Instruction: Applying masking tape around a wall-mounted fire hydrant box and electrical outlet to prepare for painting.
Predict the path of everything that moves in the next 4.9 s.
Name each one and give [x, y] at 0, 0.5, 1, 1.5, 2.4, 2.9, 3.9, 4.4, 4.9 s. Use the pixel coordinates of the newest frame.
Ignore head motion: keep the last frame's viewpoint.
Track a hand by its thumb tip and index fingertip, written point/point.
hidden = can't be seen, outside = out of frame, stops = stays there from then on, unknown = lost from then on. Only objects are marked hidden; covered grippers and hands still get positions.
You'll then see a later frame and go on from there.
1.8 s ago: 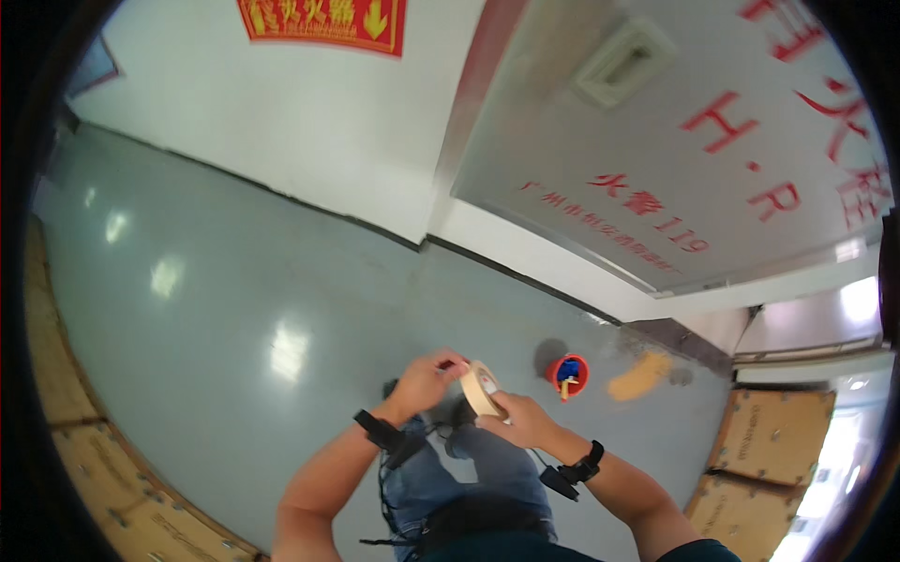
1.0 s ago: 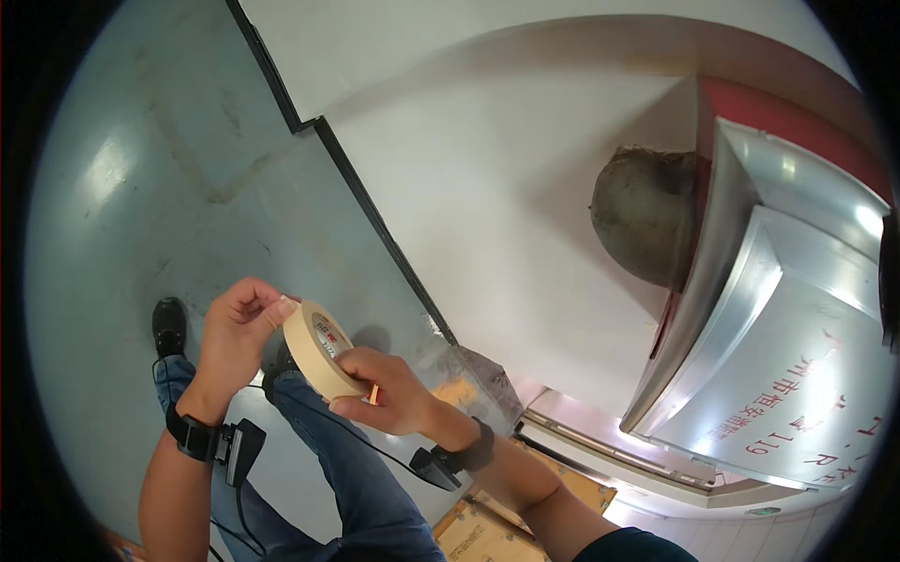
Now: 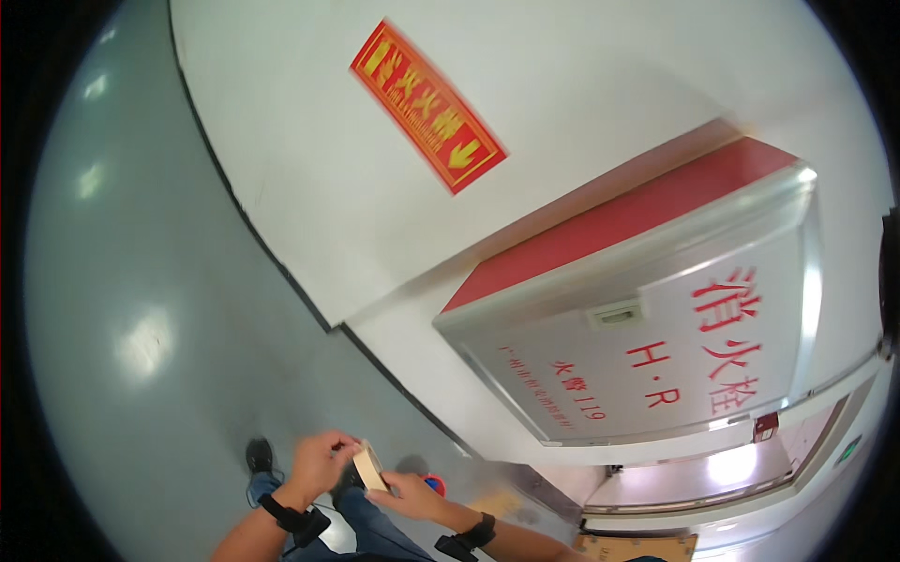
roll of beige masking tape: [371, 468] [418, 458] [484, 442] [508, 468] [529, 523] [557, 534] [611, 501] [686, 472] [717, 459]
left hand: [356, 447]/[353, 446] [413, 445]/[402, 432] [489, 445]/[480, 439] [510, 466]/[501, 461] [539, 506]/[535, 504] [563, 517]/[559, 514] [626, 484]/[624, 483] [710, 448]/[709, 447] [750, 429]/[751, 424]
right hand: [368, 494]/[383, 491] [397, 495]/[397, 477] [458, 477]/[455, 465] [559, 482]/[554, 470] [514, 540]/[506, 531] [556, 548]/[542, 546] [609, 506]/[595, 503] [673, 479]/[668, 475] [704, 467]/[697, 460]

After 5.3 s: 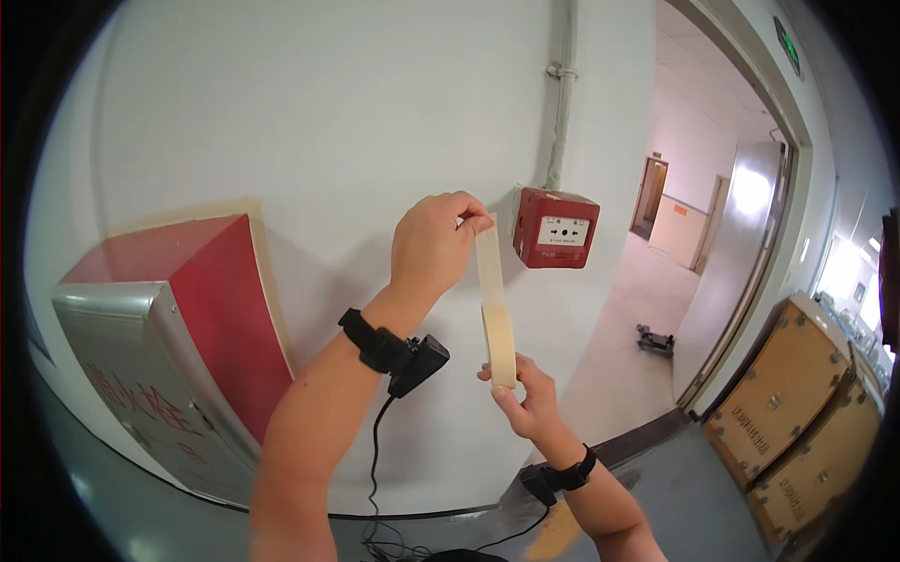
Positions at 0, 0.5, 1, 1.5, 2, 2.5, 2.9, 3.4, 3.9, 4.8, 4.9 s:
roll of beige masking tape: [499, 346] [504, 320] [502, 297] [502, 294] [504, 291] [502, 291] [500, 290] [503, 289] [508, 295] [512, 315] [515, 316]
left hand: [483, 219]/[476, 218] [497, 208]/[489, 209] [505, 187]/[500, 184] [512, 183]/[504, 181] [511, 180]/[504, 179] [499, 176]/[505, 173] [502, 172]/[496, 161] [485, 210]/[504, 194] [493, 214]/[507, 189] stops
right hand: [496, 386]/[492, 368] [498, 351]/[498, 344] [497, 310]/[491, 316] [495, 312]/[492, 313] [496, 306]/[495, 312] [492, 305]/[493, 311] [492, 304]/[492, 311] [494, 302]/[491, 308] [502, 305]/[500, 311] [504, 311]/[505, 325] [507, 315]/[507, 330]

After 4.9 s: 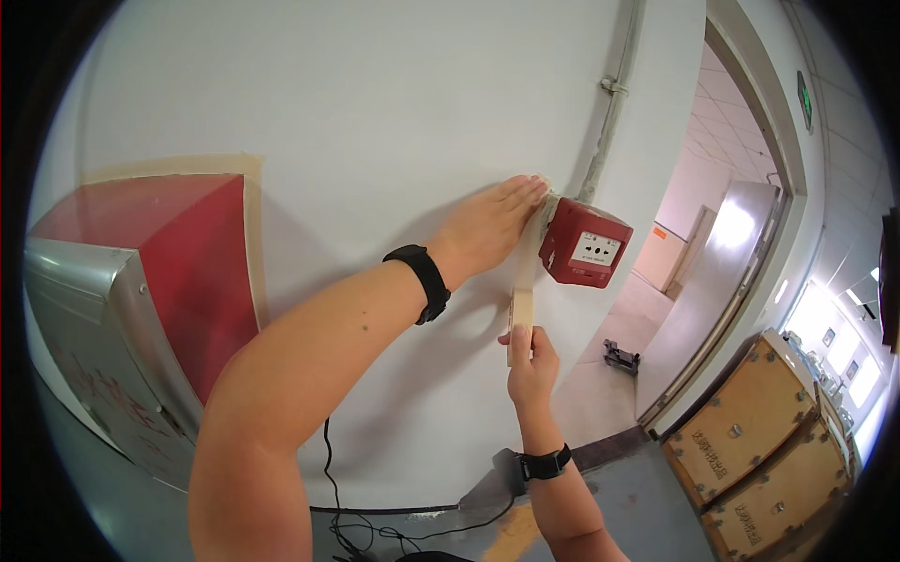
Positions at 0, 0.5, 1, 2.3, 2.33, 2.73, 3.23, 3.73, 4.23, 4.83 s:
left hand: [518, 221]/[538, 193] [520, 221]/[541, 193] [518, 219]/[540, 193] [501, 252]/[525, 228] [502, 252]/[525, 229] [503, 256]/[529, 228] [506, 240]/[521, 215] [510, 207]/[537, 183] [495, 242]/[517, 229] [493, 251]/[520, 236]
right hand: [514, 325]/[508, 339] [524, 313]/[508, 340] [522, 309]/[507, 339] [513, 313]/[502, 343] [513, 312]/[502, 343] [513, 312]/[502, 343] [506, 315]/[497, 344] [507, 313]/[497, 344] [505, 312]/[499, 332] [515, 309]/[522, 291]

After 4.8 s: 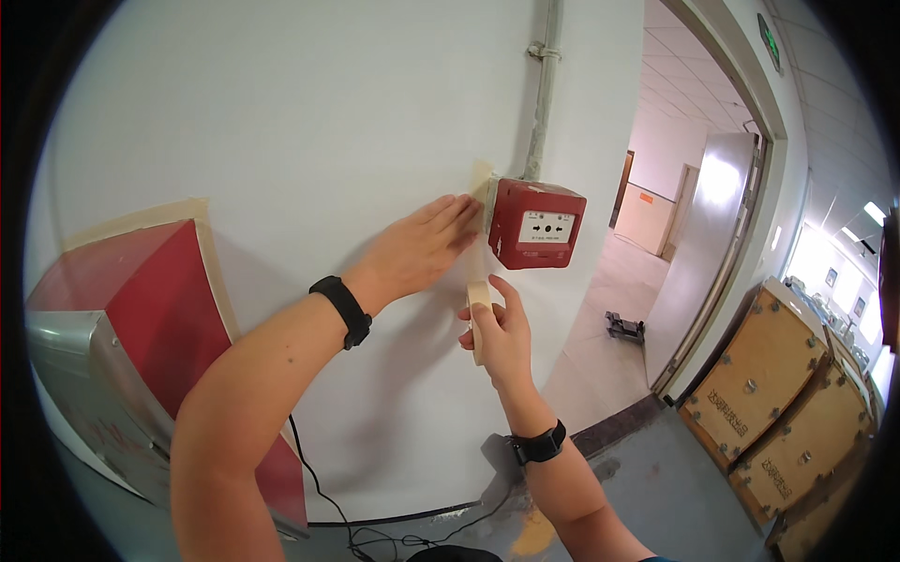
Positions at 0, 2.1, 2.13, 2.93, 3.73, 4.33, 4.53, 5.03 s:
roll of beige masking tape: [480, 320] [491, 318] [492, 319] [489, 321] [479, 389] [517, 448] [517, 460] [522, 482]
left hand: [449, 246]/[475, 227] [454, 249]/[477, 238] [455, 248]/[477, 238] [453, 257]/[478, 228] [458, 259]/[480, 237] [448, 266]/[474, 246] [454, 276]/[477, 263] [450, 274]/[479, 251]
right hand: [480, 302]/[489, 283] [484, 271]/[475, 277] [485, 270]/[476, 276] [477, 271]/[470, 279] [470, 353]/[467, 367] [511, 423]/[508, 431] [514, 437]/[510, 446] [522, 462]/[519, 471]

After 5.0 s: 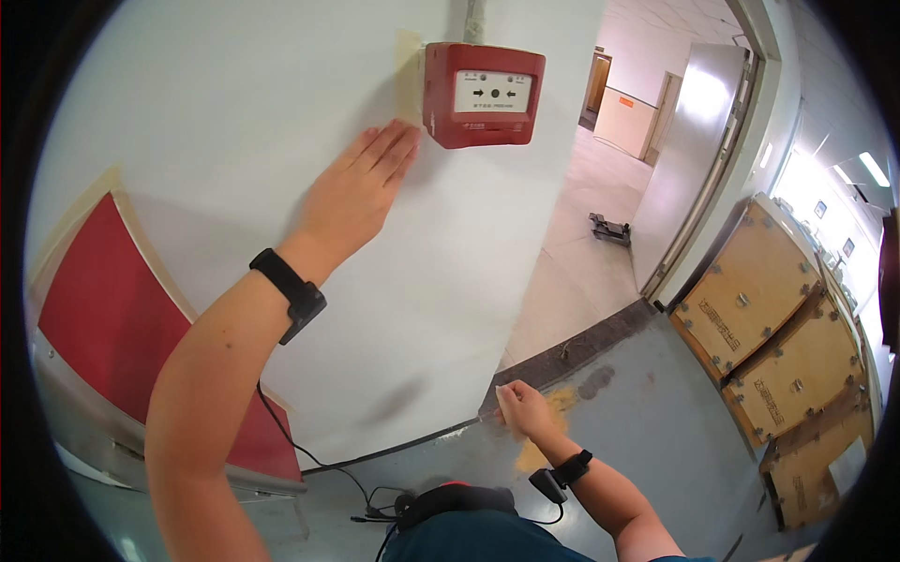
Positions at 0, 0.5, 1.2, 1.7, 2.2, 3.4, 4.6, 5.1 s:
roll of beige masking tape: [506, 410] [512, 414] [553, 424] [562, 433] [549, 482] [540, 379] [523, 346] [503, 338]
left hand: [380, 177]/[412, 144] [390, 182]/[420, 151] [335, 172]/[369, 132] [362, 219]/[388, 177] [355, 426]/[369, 401] [346, 84]/[384, 36] [348, 155]/[363, 128] [505, 328]/[485, 315]
right hand: [503, 388]/[501, 398] [506, 393]/[502, 399] [547, 407]/[543, 413] [557, 411]/[553, 419] [550, 457]/[545, 463] [532, 362]/[527, 369] [517, 324]/[512, 336] [497, 335]/[480, 329]

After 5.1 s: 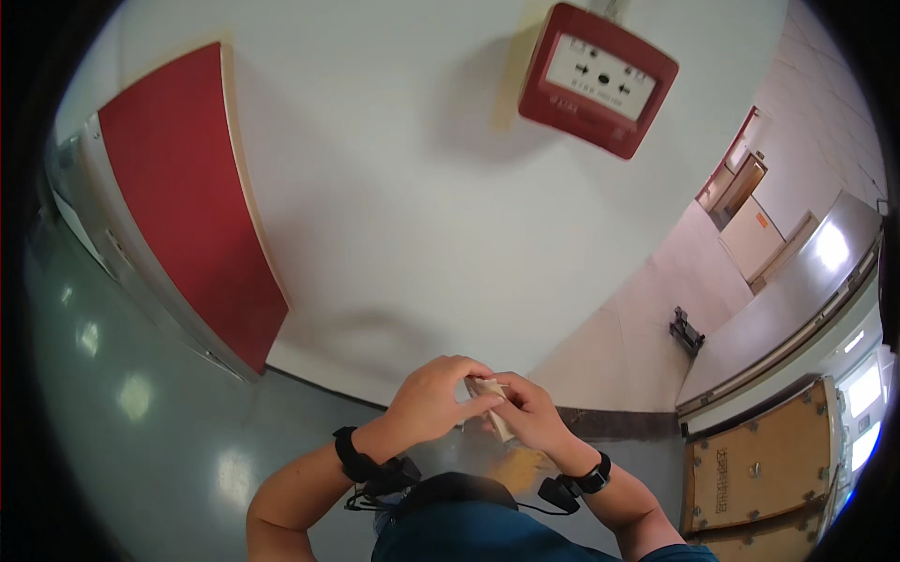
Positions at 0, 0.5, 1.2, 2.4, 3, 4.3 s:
roll of beige masking tape: [491, 407] [484, 433] [464, 405] [592, 270] [649, 208] [639, 252]
left hand: [496, 402]/[487, 375] [483, 409]/[477, 386] [458, 386]/[452, 360] [498, 185]/[493, 187] [498, 96]/[489, 98] [568, 261]/[551, 222]
right hand: [488, 401]/[478, 383] [480, 418]/[471, 399] [455, 404]/[463, 369] [586, 297]/[596, 289] [622, 210]/[654, 215] [586, 275]/[629, 280]

